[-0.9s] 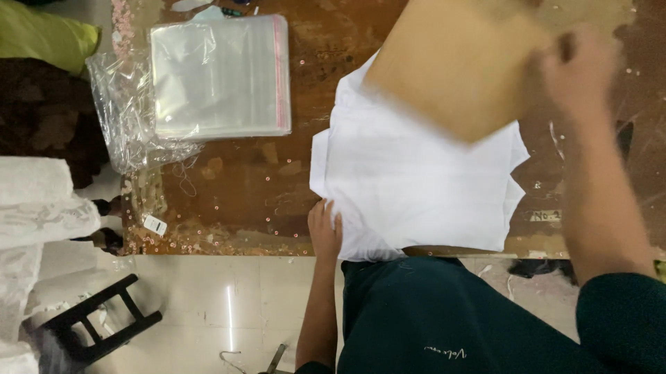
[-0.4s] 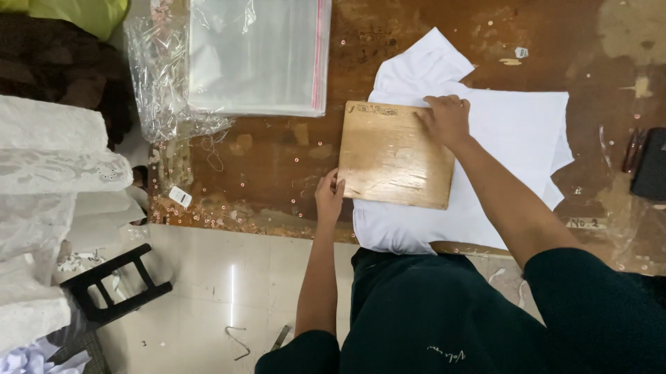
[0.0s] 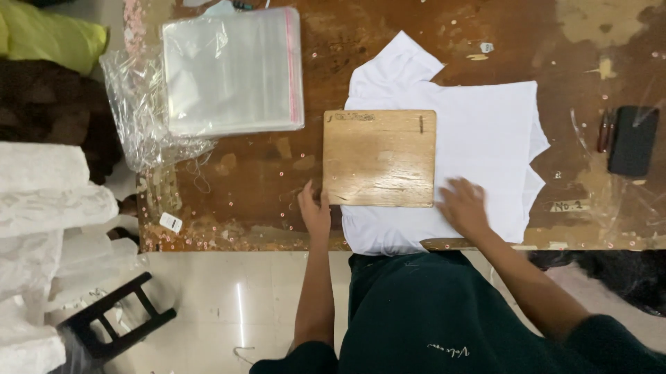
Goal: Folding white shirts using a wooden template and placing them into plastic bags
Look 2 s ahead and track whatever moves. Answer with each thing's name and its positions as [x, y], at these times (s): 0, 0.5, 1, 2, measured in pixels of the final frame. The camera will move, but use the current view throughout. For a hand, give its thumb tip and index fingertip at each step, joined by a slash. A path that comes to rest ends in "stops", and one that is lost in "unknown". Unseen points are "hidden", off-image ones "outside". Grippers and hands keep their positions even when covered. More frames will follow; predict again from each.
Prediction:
white shirt: [447, 161] [454, 154] [471, 141] [456, 135]
left hand: [325, 191]/[314, 183] [379, 240]/[366, 243] [363, 181]/[366, 171] [384, 134]/[384, 122]
right hand: [441, 202]/[444, 189] [518, 223]/[525, 232] [541, 195]/[551, 193] [522, 144]/[532, 137]

